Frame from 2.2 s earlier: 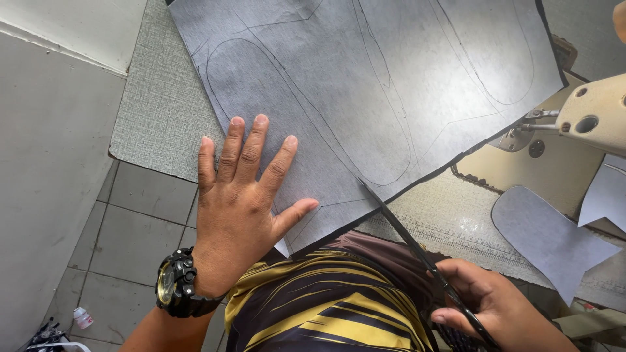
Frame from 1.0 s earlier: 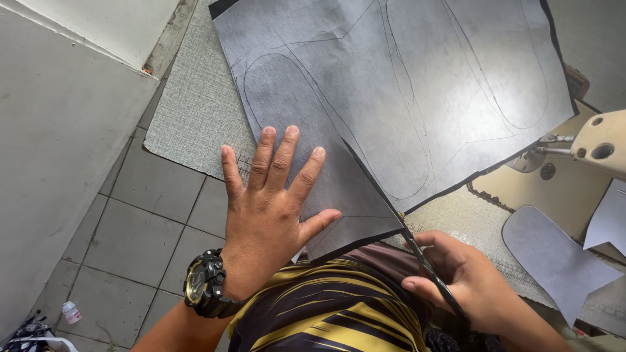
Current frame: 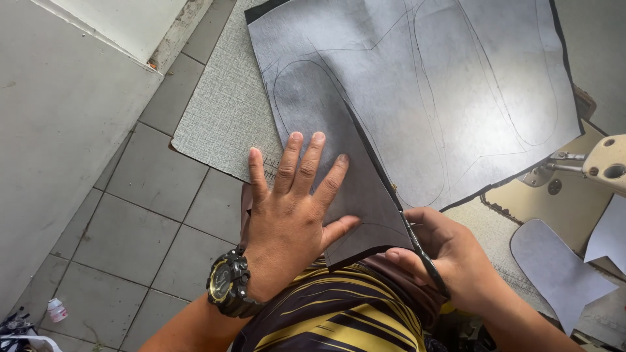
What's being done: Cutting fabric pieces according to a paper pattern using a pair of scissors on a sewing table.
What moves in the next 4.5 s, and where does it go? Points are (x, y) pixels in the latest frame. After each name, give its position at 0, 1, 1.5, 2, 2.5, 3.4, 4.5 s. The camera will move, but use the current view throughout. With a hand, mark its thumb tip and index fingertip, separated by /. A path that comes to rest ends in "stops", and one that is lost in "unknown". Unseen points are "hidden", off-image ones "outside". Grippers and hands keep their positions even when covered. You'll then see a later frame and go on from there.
black tailor's scissors: (401, 210) (394, 168) (394, 153) (396, 142) (396, 135) (387, 128) (429, 230)
large gray fabric sheet with traced outlines: (411, 112) (416, 99) (419, 92) (424, 79) (429, 67) (419, 62) (439, 88)
left hand: (360, 218)/(344, 159) (355, 224)/(341, 163) (353, 222)/(340, 165) (351, 225)/(335, 166) (345, 157)/(307, 68) (327, 170)/(282, 92) (335, 235)/(358, 186)
right hand: (388, 251)/(395, 230) (392, 221)/(392, 197) (402, 208)/(398, 185) (408, 194)/(400, 171) (413, 190)/(405, 166) (407, 182)/(390, 150) (427, 286)/(422, 251)

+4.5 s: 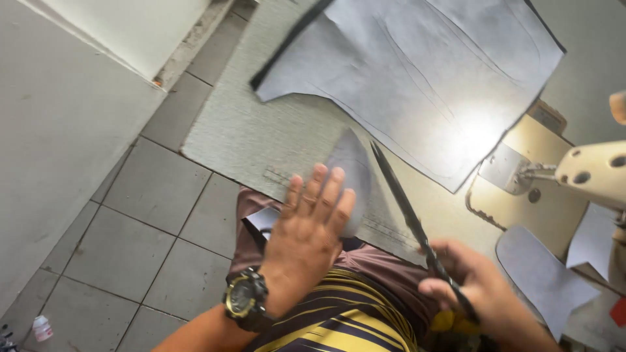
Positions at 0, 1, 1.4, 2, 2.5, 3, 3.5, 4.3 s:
black tailor's scissors: (421, 235) (432, 306) (431, 305) (433, 313) (438, 315) (434, 312) (438, 318) (437, 318)
gray fabric piece with rounded end and black backing: (337, 191) (423, 248) (424, 246) (423, 247) (409, 251) (396, 252) (389, 245) (360, 234)
left hand: (331, 239)/(353, 192) (432, 288)/(440, 244) (430, 289)/(439, 245) (439, 288)/(438, 246) (444, 280)/(438, 248) (432, 275)/(434, 249) (426, 259)/(435, 252) (421, 257)/(426, 260)
right hand: (419, 288)/(414, 255) outside/(420, 317) (409, 351)/(419, 318) outside/(420, 326) outside/(424, 326) outside/(425, 323) outside/(426, 334) outside/(424, 335)

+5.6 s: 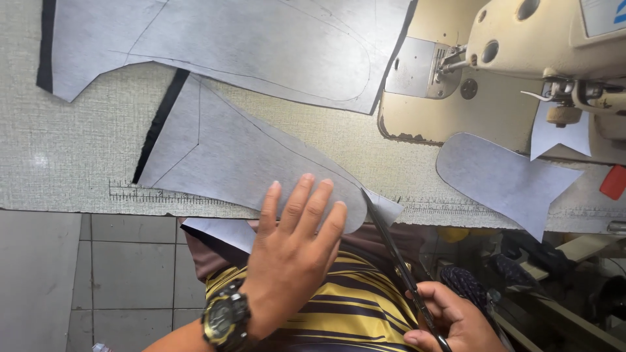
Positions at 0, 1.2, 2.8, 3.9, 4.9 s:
black tailor's scissors: (403, 270) (400, 265) (398, 257) (401, 262) (398, 257)
gray fabric piece with rounded end and black backing: (249, 161) (244, 163) (278, 183) (282, 181) (301, 200)
left hand: (340, 227)/(342, 209) (317, 235)/(320, 249) (301, 237)/(332, 206) (294, 233)/(328, 205) (333, 258)/(345, 225)
right hand: (404, 332)/(402, 295) (403, 325)/(399, 286) (426, 289)/(409, 282) (407, 317)/(399, 279) (393, 309)/(386, 271)

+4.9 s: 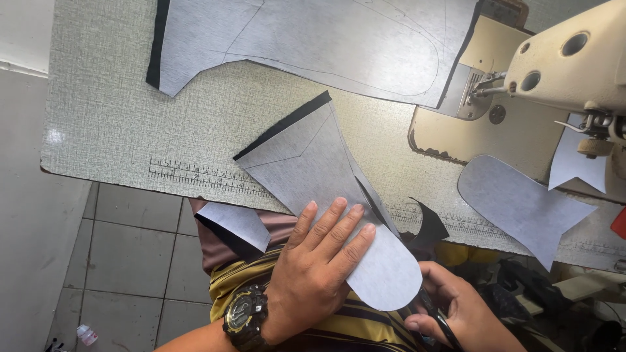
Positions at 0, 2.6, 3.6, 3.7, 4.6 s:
black tailor's scissors: (411, 269) (387, 227) (415, 243) (430, 246) (395, 266)
gray fabric piece with rounded end and black backing: (331, 200) (363, 251) (235, 165) (236, 159) (254, 175)
left hand: (356, 260)/(371, 229) (353, 267)/(369, 232) (294, 214)/(246, 186) (282, 193)/(258, 148) (298, 187)/(305, 167)
right hand: (403, 320)/(397, 282) (388, 343)/(378, 318) (411, 305)/(410, 263) (427, 310)/(426, 266) (395, 324)/(394, 282)

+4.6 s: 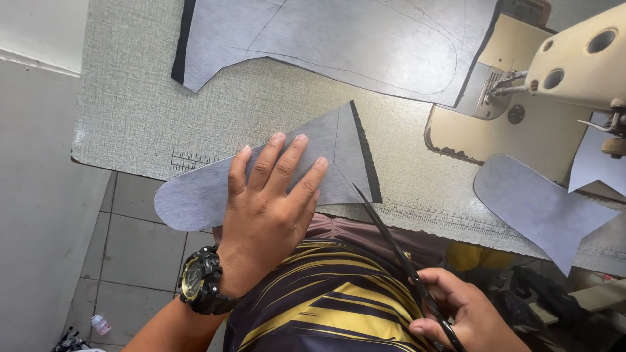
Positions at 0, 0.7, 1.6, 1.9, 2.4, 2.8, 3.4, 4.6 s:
black tailor's scissors: (409, 266) (407, 261) (400, 255) (399, 254) (404, 258) (391, 254) (390, 254) (430, 256)
gray fabric piece with rounded end and black backing: (274, 171) (269, 172) (271, 180) (273, 181) (306, 202) (310, 210) (313, 216) (127, 139)
left hand: (316, 184)/(324, 164) (314, 186)/(322, 164) (317, 191)/(325, 170) (319, 195)/(327, 172) (329, 233)/(337, 193) (342, 232)/(350, 199) (344, 238)/(354, 207) (131, 196)/(114, 161)
right hand: (408, 324)/(407, 283) (406, 320)/(405, 277) (400, 313)/(400, 275) (399, 310)/(400, 276) (403, 310)/(401, 274) (380, 306)/(381, 269) (374, 299)/(378, 265) (438, 316)/(441, 278)

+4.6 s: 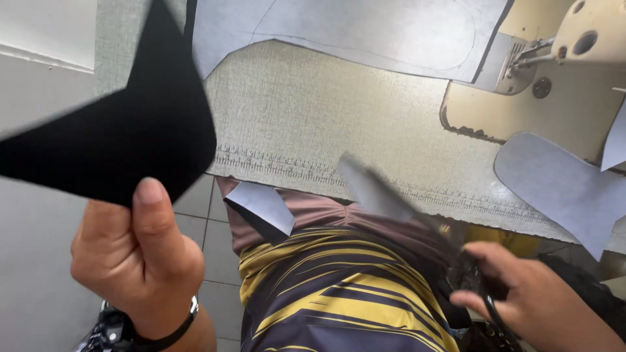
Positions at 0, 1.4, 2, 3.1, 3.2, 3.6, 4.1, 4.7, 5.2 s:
black tailor's scissors: (445, 244) (451, 294) (444, 287) (427, 254) (438, 236) (440, 235) (426, 223) (436, 222) (413, 233)
large gray fabric sheet with traced outlines: (352, 24) (352, 24) (352, 24) outside outside (270, 18) (249, 15) (207, 30) (205, 46)
gray fabric piece with rounded end and black backing: (137, 132) (546, 174) (571, 174) outside stops
left hand: (142, 188)/(124, 154) (551, 181)/(595, 121) (579, 163)/(565, 168) (373, 104)/(360, 40) (339, 115)/(314, 57) (279, 126)/(256, 88) (299, 136)/(260, 85) (284, 89)/(293, 51) (306, 98)/(306, 51)
right hand: (453, 304)/(456, 266) (472, 343)/(467, 309) (467, 336)/(467, 313) (436, 312)/(434, 267) (433, 298)/(435, 254) (451, 301)/(440, 252) (443, 298)/(444, 237) (442, 292)/(451, 234) (423, 301)/(421, 244)

